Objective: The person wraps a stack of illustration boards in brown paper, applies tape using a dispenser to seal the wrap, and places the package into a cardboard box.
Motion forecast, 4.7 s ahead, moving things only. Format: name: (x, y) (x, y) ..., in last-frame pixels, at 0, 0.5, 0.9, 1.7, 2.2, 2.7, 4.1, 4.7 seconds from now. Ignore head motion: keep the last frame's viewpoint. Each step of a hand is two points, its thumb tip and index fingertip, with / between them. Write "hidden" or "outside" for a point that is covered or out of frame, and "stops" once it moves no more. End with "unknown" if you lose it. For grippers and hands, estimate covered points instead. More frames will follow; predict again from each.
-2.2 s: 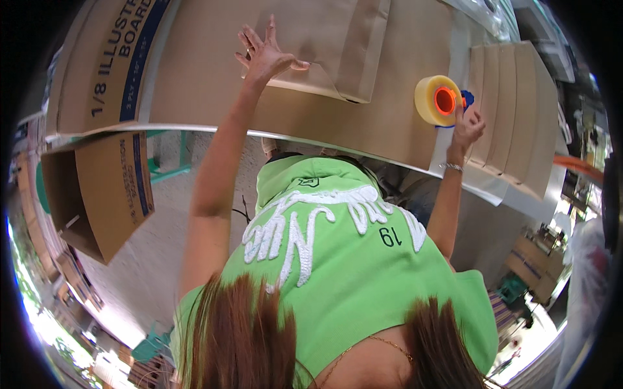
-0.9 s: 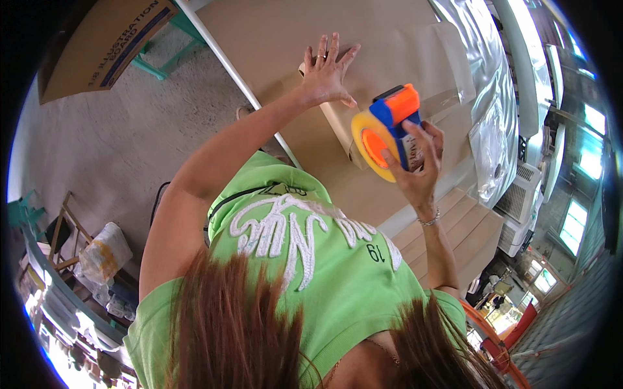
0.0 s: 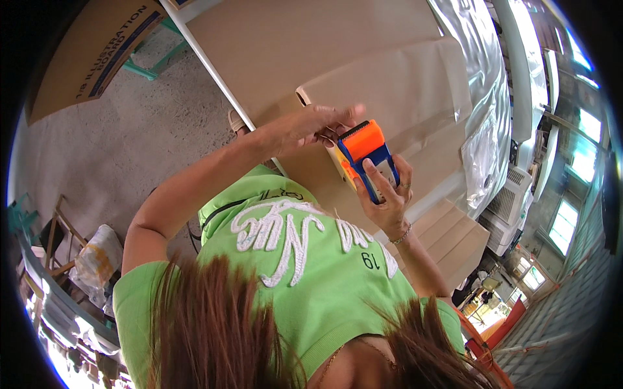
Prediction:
orange and blue tape dispenser: (366, 161) (365, 156) (360, 145) (350, 132) (358, 131) (358, 129) (381, 205) (381, 207)
left hand: (357, 112)/(351, 130) (353, 112)/(350, 119) (337, 99)/(337, 102) (314, 72)/(317, 72) (298, 81)/(283, 61) (326, 119)/(303, 98) (332, 129)/(307, 106) (331, 127)/(306, 107)
right hand: (360, 180)/(364, 162) (359, 178)/(364, 157) (349, 172)/(357, 142) (340, 124)/(343, 104) (341, 117)/(337, 97) (335, 110)/(338, 93) (379, 210)/(380, 189) (379, 207)/(378, 187)

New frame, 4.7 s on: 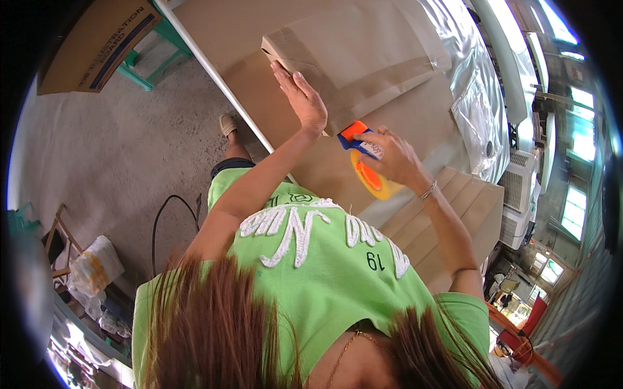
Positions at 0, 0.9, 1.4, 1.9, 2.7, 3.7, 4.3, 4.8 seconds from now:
orange and blue tape dispenser: (367, 158) (357, 100) (301, 22) (398, 163) (389, 174) (400, 172) stops
left hand: (295, 72)/(272, 63) (296, 73)/(275, 62) (297, 74)/(276, 63) (341, 106)/(331, 72) (290, 51)/(283, 29) (396, 55)/(409, 42) (410, 42)/(409, 39) (406, 37)/(413, 38)
right hand: (364, 157)/(359, 135) (359, 110)/(365, 83) (299, 32)/(302, 2) (419, 175)/(430, 168) (401, 189)/(408, 193) (405, 61)/(424, 68) (415, 51)/(415, 58) (404, 42)/(408, 41)

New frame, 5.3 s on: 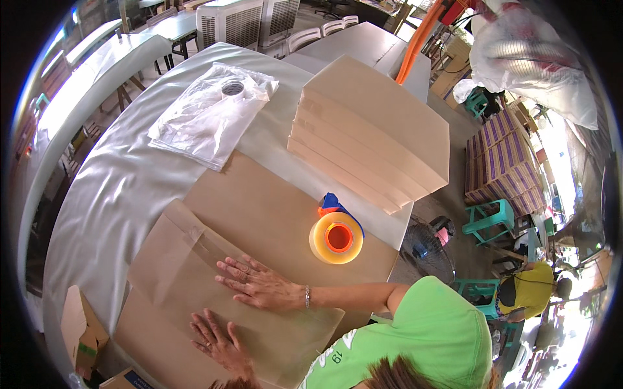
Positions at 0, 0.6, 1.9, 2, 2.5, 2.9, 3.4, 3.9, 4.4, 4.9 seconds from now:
board stack wrapped in brown paper: (238, 301) (238, 303) (219, 319) (216, 329) (233, 345) (240, 356) stops
left hand: (226, 323)/(205, 312) (191, 319)/(168, 314) (289, 371)/(277, 363) (285, 365)/(267, 370) (239, 383)/(217, 384) (197, 378)/(189, 356) outside outside/(244, 388) (267, 385)/(242, 384) (258, 382)/(234, 381)
right hand: (237, 298)/(220, 277) (208, 263)/(197, 238) (173, 272)/(168, 264) (172, 287)/(182, 272) (211, 280)/(224, 270) (265, 315)/(277, 309) (291, 310)/(278, 300) (305, 315)/(268, 337) (292, 334)/(267, 335) (286, 327)/(263, 318)

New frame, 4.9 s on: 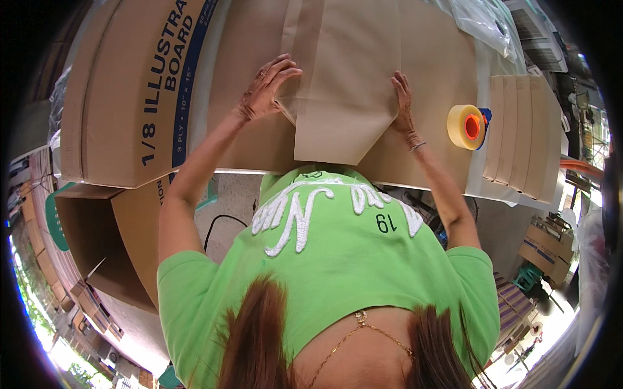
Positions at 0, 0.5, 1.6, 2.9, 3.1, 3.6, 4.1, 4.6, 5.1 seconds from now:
left hand: (288, 106)/(300, 68) (284, 133)/(270, 101) (283, 137)/(294, 127) (279, 152)/(298, 138) (277, 154)/(295, 142) (263, 144)/(279, 128) (256, 154)/(267, 141) (261, 145)/(271, 126) (266, 139)/(275, 115)
right hand: (374, 110)/(392, 78) (376, 132)/(398, 113) (385, 147)/(375, 135) (364, 153)/(353, 147) (359, 153)/(352, 148) (353, 146)/(344, 134) (350, 156)/(335, 142) (349, 146)/(339, 128) (366, 146)/(361, 124)

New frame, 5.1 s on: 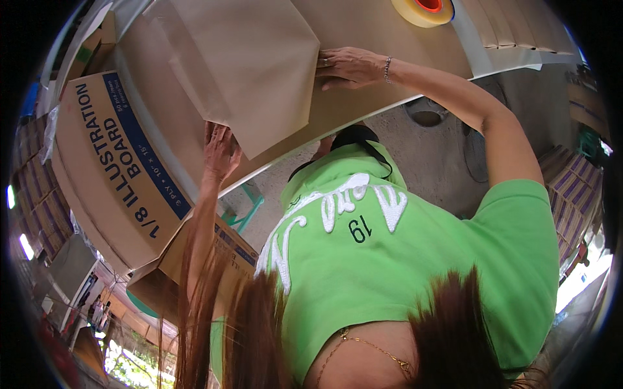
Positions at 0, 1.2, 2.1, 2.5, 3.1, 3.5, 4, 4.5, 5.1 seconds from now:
left hand: (240, 142)/(233, 118) (237, 140)/(226, 116) (257, 133)/(231, 114) (264, 134)/(240, 113) (292, 141)/(273, 122) (296, 161)/(282, 138) (249, 128)/(235, 113) (268, 152)/(267, 140) (209, 96)/(218, 105)
right hand: (326, 89)/(308, 72) (334, 74)/(319, 58) (325, 89)/(315, 74) (323, 93)/(315, 79) (315, 121)/(303, 107) (325, 133)/(310, 121) (324, 76)/(318, 63) (327, 119)/(319, 112) (306, 29)/(318, 49)

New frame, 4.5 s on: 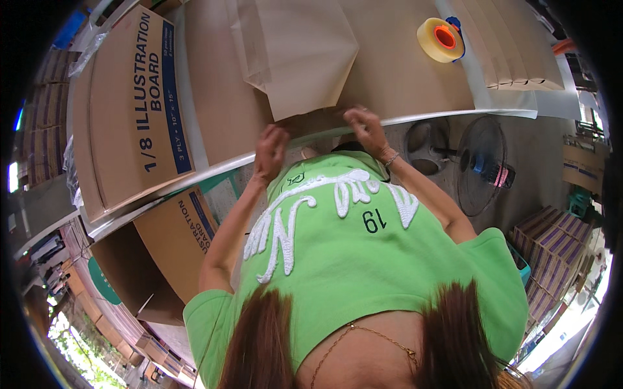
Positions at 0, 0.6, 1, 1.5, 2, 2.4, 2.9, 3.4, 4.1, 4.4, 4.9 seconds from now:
left hand: (286, 135)/(288, 126) (252, 69)/(254, 82) (255, 71)/(259, 81) (257, 79)/(258, 91) (265, 89)/(267, 93) (278, 95)/(278, 99) (289, 106)/(287, 107) (288, 109)/(289, 110) (290, 110)/(287, 110) (259, 78)/(263, 84) (277, 90)/(275, 97)
right hand: (347, 118)/(341, 112) (348, 42)/(351, 62) (352, 46)/(345, 53) (352, 59)/(344, 69) (345, 64)/(342, 76) (345, 69)/(344, 82) (339, 77)/(343, 86) (333, 93)/(340, 103) (335, 99)/(342, 107) (351, 51)/(353, 64) (344, 70)/(344, 75)

